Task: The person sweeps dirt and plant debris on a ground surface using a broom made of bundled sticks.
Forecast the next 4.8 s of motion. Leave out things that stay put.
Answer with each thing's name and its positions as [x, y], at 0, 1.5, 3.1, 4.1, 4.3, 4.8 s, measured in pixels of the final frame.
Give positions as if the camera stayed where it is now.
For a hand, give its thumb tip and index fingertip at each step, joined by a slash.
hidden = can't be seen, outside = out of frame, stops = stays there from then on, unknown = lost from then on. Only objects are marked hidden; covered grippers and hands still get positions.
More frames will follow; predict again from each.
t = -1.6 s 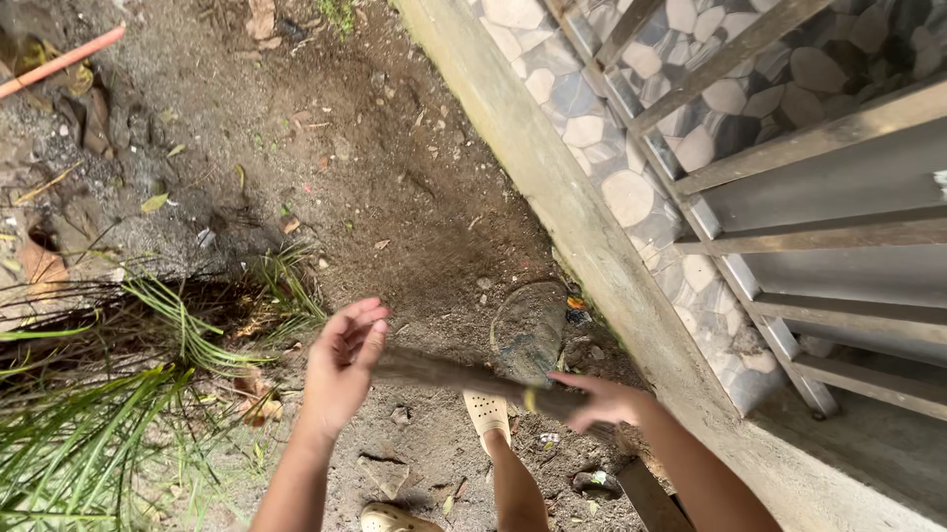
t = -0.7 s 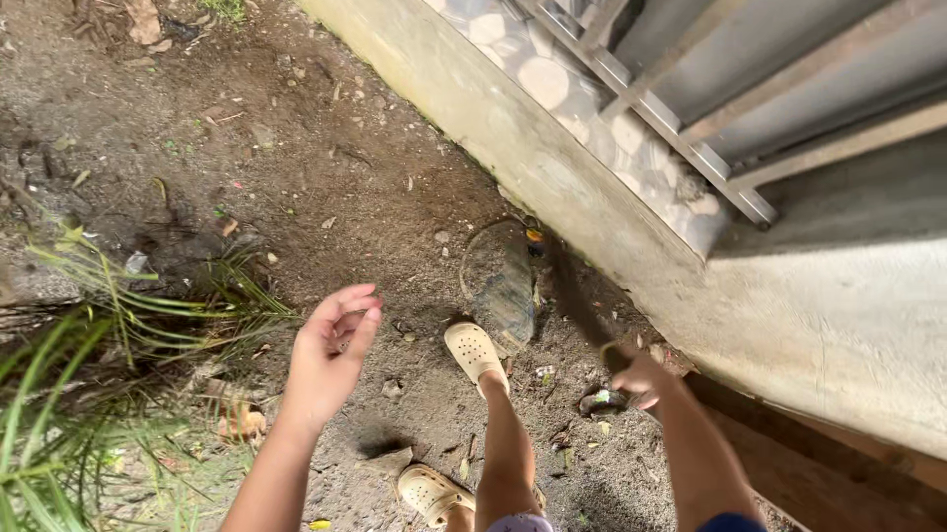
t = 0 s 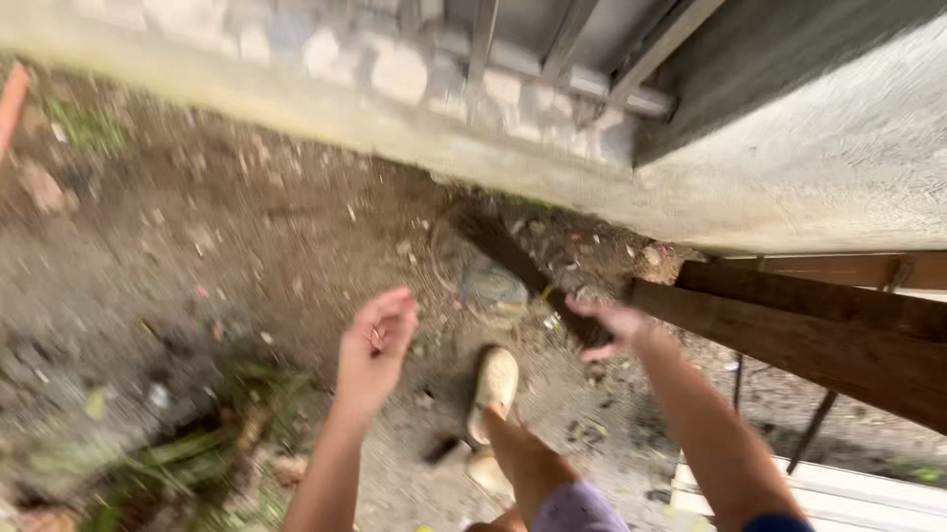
stick broom with yellow band: [521, 266] [521, 237] outside [520, 480] outside outside
left hand: [411, 317]/[407, 290] [535, 232]/[552, 222] [617, 341]/[635, 335] [649, 448]/[664, 442] [671, 501]/[684, 494] outside
right hand: [568, 303]/[571, 323] [468, 249]/[465, 246] [499, 460]/[490, 454] [457, 531]/[464, 514] outside outside

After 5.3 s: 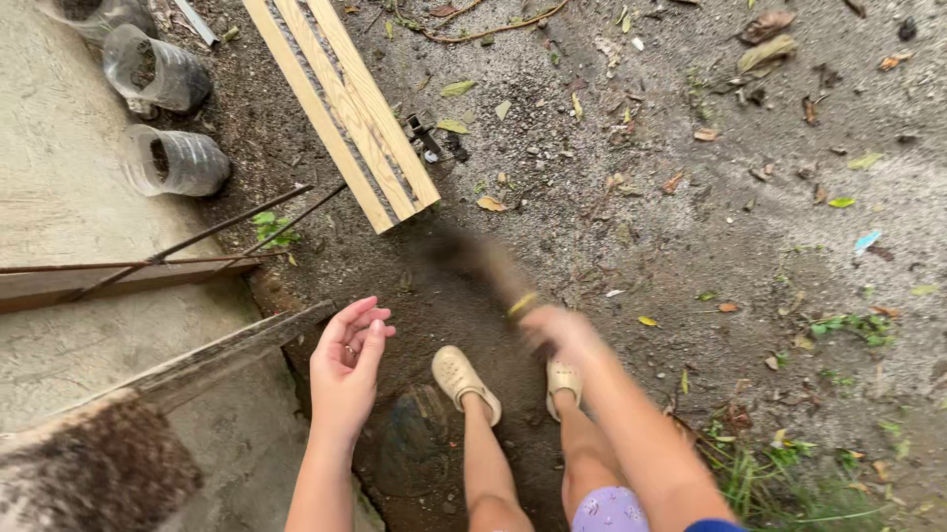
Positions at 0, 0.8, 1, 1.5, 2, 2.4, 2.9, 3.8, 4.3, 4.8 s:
stick broom with yellow band: [496, 272] [296, 323] [370, 266] [432, 296] [517, 288] [830, 224] [787, 242] [668, 153] [645, 79] [717, 101]
left hand: [379, 327]/[374, 301] [248, 308]/[248, 284] [260, 311]/[260, 287] [345, 287]/[348, 260] [459, 263]/[461, 241] [531, 258]/[531, 237] [592, 257]/[592, 233] [484, 148]/[479, 125] [463, 103]/[460, 85] [612, 84]/[602, 68]
right hand: [539, 304]/[543, 298] [320, 378]/[324, 372] [373, 319]/[379, 319] [445, 348]/[448, 348] [554, 352]/[549, 347] [728, 304]/[737, 301] [756, 308]/[758, 301] [614, 258]/[612, 261] [615, 148]/[615, 154] [743, 149]/[731, 161]

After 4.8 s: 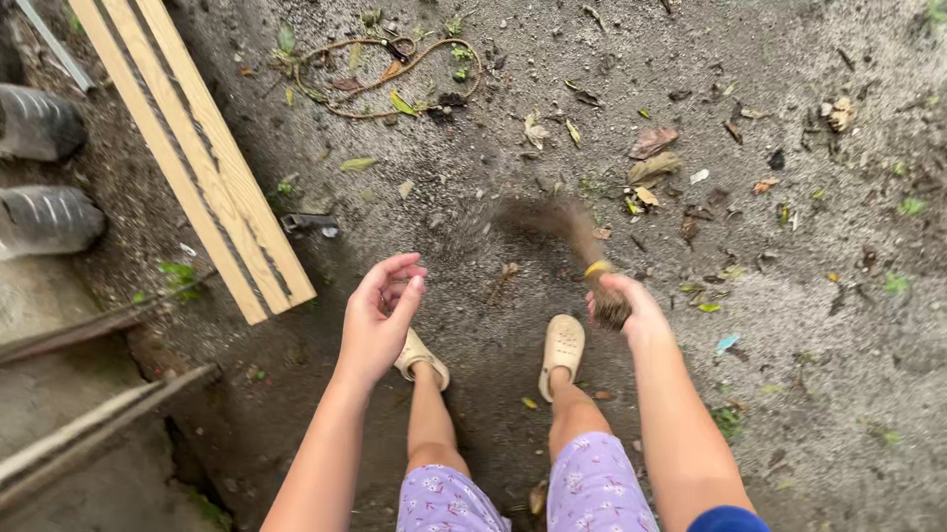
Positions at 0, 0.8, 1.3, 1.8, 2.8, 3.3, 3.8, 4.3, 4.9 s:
stick broom with yellow band: [577, 236] [689, 239] [800, 231] [619, 252] [635, 110] [520, 108] [476, 181] [476, 140] [550, 142]
left hand: [419, 284]/[417, 260] [500, 333]/[492, 308] [551, 329]/[544, 302] [580, 294]/[573, 268] [367, 181]/[362, 159] [298, 190]/[299, 172] [335, 148]/[336, 132] [376, 81]/[372, 65] outside
right hand: [593, 288]/[585, 294] [652, 337]/[649, 336] [756, 292]/[753, 289] [668, 291]/[655, 295] [551, 220]/[562, 208] [523, 158]/[523, 163] [499, 225]/[499, 226] [512, 187]/[510, 192] [620, 184]/[607, 189]

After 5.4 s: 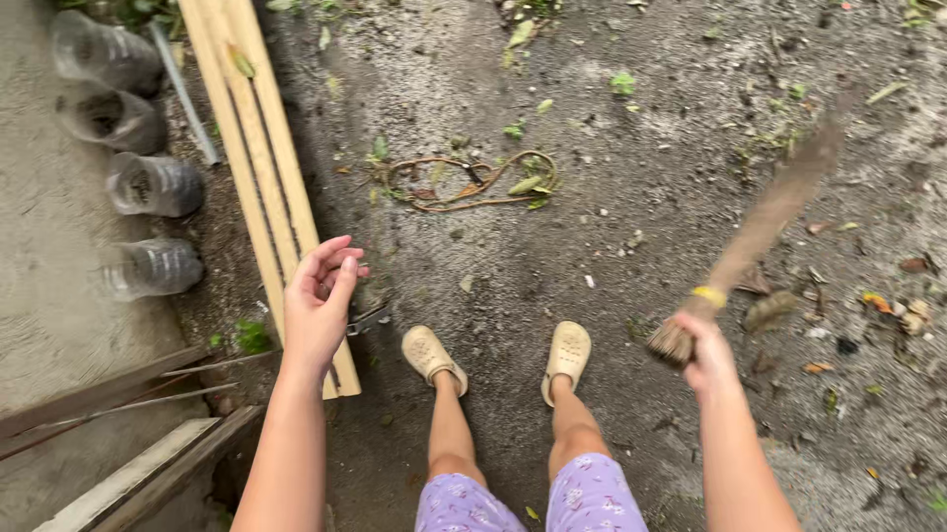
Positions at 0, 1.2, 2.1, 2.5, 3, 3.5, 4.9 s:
stick broom with yellow band: [755, 236] [488, 157] [413, 211] [697, 133] [779, 150] [667, 174] [326, 121]
thin orange-brown rope: [471, 183] [480, 116] [610, 68] stops
left hand: [351, 261]/[349, 240] [232, 262]/[241, 242] [354, 209]/[358, 188] [401, 167]/[404, 148] [456, 134]/[461, 114] [493, 108]/[499, 87] outside
right hand: [680, 315]/[678, 311] [464, 217]/[474, 213] [444, 264]/[462, 252] [603, 217]/[653, 205] [691, 220]/[709, 216] [691, 212]/[684, 213] [331, 153]/[336, 167]

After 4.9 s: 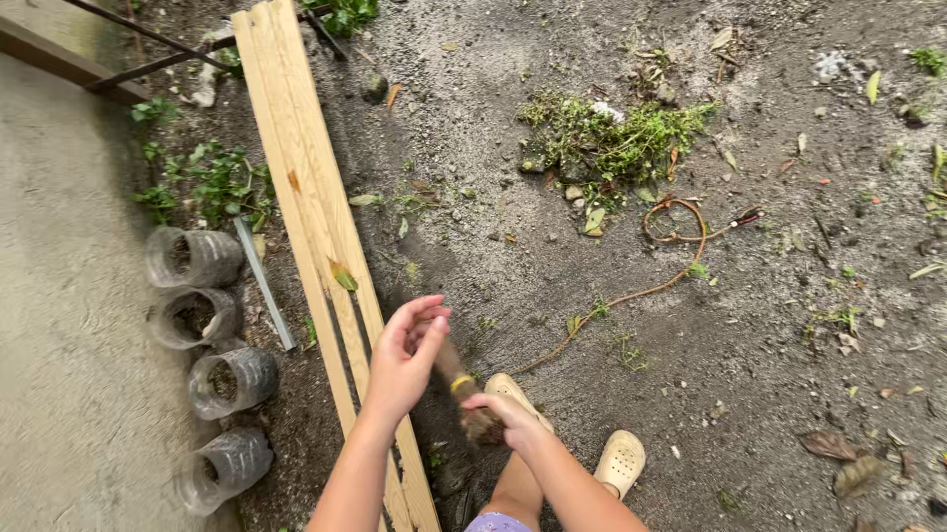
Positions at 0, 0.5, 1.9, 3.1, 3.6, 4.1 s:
stick broom with yellow band: [450, 364] [734, 206] [446, 184] [378, 110] outside outside
left hand: [440, 323]/[440, 299] [391, 307]/[390, 286] [319, 171]/[319, 159] [270, 59]/[277, 52] outside outside
right hand: [462, 401]/[460, 408] [647, 281]/[656, 274] [468, 245]/[474, 241] [402, 142]/[409, 152] [419, 44]/[426, 64] outside

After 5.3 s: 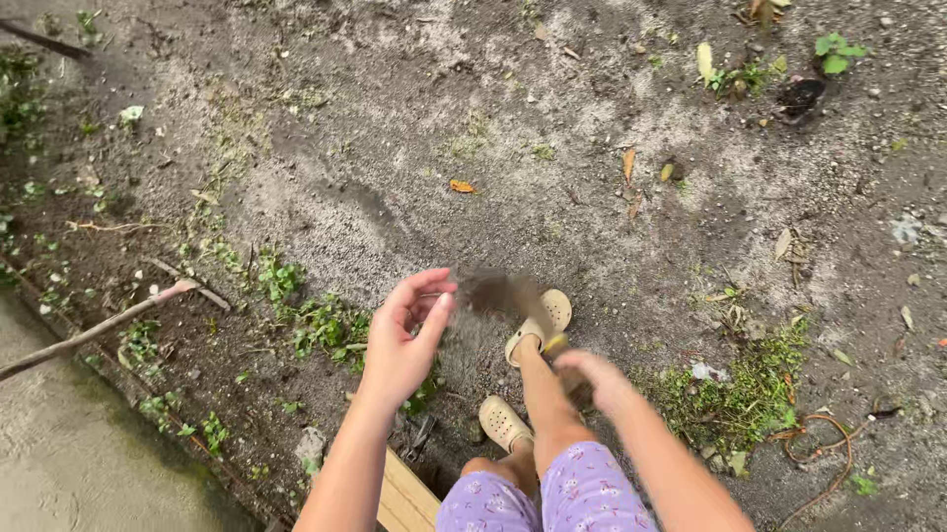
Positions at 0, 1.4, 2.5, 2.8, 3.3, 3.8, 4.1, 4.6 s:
stick broom with yellow band: [530, 307] [946, 125] [645, 396] [555, 423] [571, 396] [567, 478] [702, 262] [709, 457]
left hand: [446, 305]/[445, 275] [538, 202]/[540, 179] [930, 100]/[944, 110] [865, 238]/[876, 250] [776, 329]/[787, 336] [836, 355]/[847, 363] [885, 330]/[892, 338] outside
right hand: [560, 361]/[560, 363] [806, 204]/[809, 212] [592, 374]/[579, 363] [504, 382]/[488, 377] [545, 354]/[533, 356] [536, 427]/[524, 436] [658, 219]/[656, 228] [680, 388]/[660, 402]

